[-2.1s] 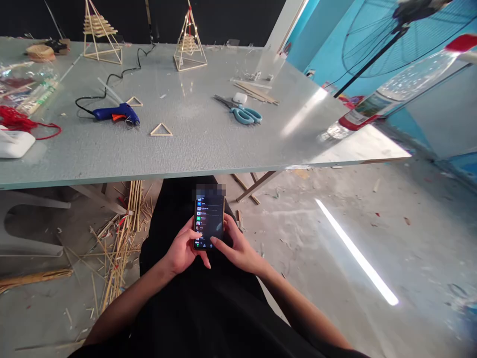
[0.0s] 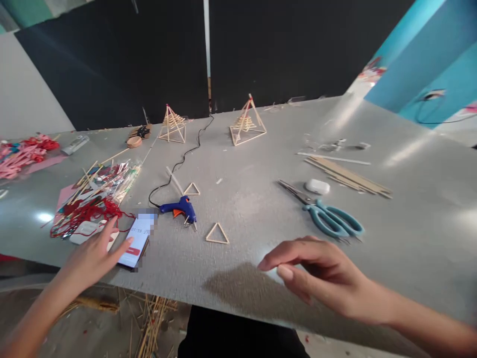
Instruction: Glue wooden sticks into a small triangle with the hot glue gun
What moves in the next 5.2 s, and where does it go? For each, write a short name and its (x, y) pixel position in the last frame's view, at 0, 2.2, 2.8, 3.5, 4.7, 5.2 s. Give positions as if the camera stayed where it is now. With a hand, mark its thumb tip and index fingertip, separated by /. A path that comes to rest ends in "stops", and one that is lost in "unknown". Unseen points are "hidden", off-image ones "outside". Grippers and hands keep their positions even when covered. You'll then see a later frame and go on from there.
black smartphone: (136, 241) (150, 206) stops
blue hot glue gun: (183, 208) hidden (180, 210) (187, 217) (179, 238) (180, 244)
right hand: (273, 269)/(257, 274) (279, 223)/(271, 235) (243, 231)/(237, 213) (223, 240)/(214, 229) (222, 236)/(216, 231) (223, 235)/(216, 231)

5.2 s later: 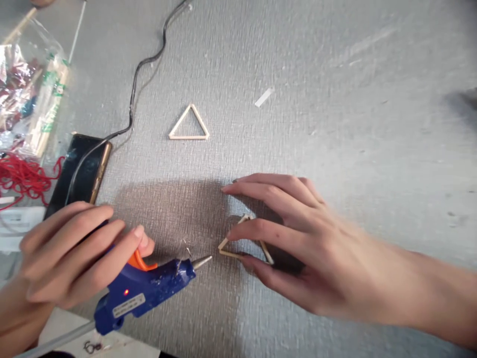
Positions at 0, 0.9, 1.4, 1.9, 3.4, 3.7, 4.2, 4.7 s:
blue hot glue gun: (142, 287) (152, 285) stops
left hand: (134, 235)/(137, 241) (142, 232)/(152, 235) (141, 233)/(153, 233) (147, 235)/(154, 227) (150, 231)/(156, 220) stops

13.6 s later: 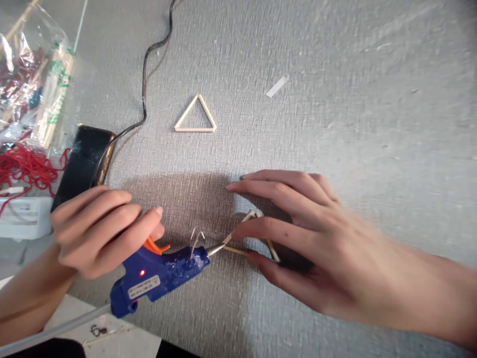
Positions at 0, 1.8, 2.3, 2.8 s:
blue hot glue gun: (155, 271) (144, 248) (160, 266) (148, 235)
left hand: (157, 224)/(158, 217) (145, 219)/(128, 226) (151, 224)/(138, 230) (132, 203)/(129, 209)
right hand: (254, 246)/(237, 236) (246, 257)/(232, 238) (245, 251)/(229, 239) (368, 201)/(329, 204)

